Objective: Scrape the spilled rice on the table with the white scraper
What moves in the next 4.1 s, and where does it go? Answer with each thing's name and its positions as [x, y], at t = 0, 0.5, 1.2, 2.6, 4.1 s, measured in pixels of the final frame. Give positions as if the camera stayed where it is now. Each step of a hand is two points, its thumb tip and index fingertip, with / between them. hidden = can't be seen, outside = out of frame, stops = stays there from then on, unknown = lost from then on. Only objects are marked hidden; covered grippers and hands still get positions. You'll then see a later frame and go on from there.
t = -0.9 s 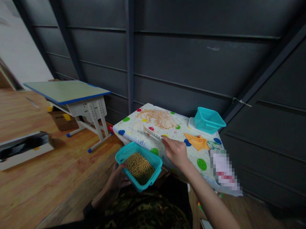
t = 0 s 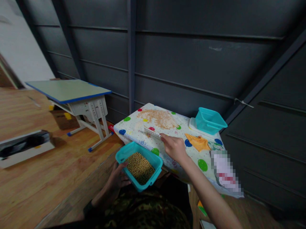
white slotted scraper: [153, 134] [148, 146] [156, 132] [155, 135] [155, 136]
right hand: [164, 141]/[158, 137] [163, 152]/[154, 148] [167, 137]/[161, 134] [165, 138]/[160, 136] [166, 138]/[162, 136]

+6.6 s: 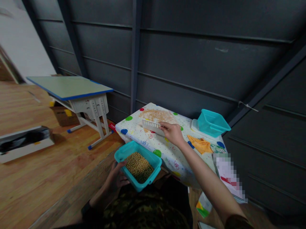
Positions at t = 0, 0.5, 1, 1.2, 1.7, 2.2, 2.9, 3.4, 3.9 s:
white slotted scraper: [153, 127] [151, 128] [150, 131] [150, 132] [150, 132] [151, 131] [150, 132] [150, 134] [150, 135]
right hand: [160, 127]/[156, 125] [158, 128]/[154, 125] [158, 131]/[153, 129] [157, 131]/[153, 129] [158, 131]/[154, 128] [159, 131]/[156, 129] [159, 132]/[156, 130] [158, 133]/[154, 130] [160, 138]/[156, 135]

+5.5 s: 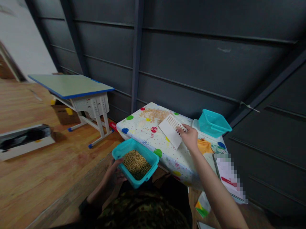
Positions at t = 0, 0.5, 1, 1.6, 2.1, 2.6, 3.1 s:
white slotted scraper: [172, 130] [165, 130] [160, 128] [155, 129] [153, 131] [152, 132] [150, 135]
right hand: [178, 126]/[177, 125] [170, 127]/[169, 124] [165, 125]/[163, 123] [160, 126]/[158, 124] [158, 128]/[156, 126] [157, 128]/[156, 127] [156, 131]/[153, 130]

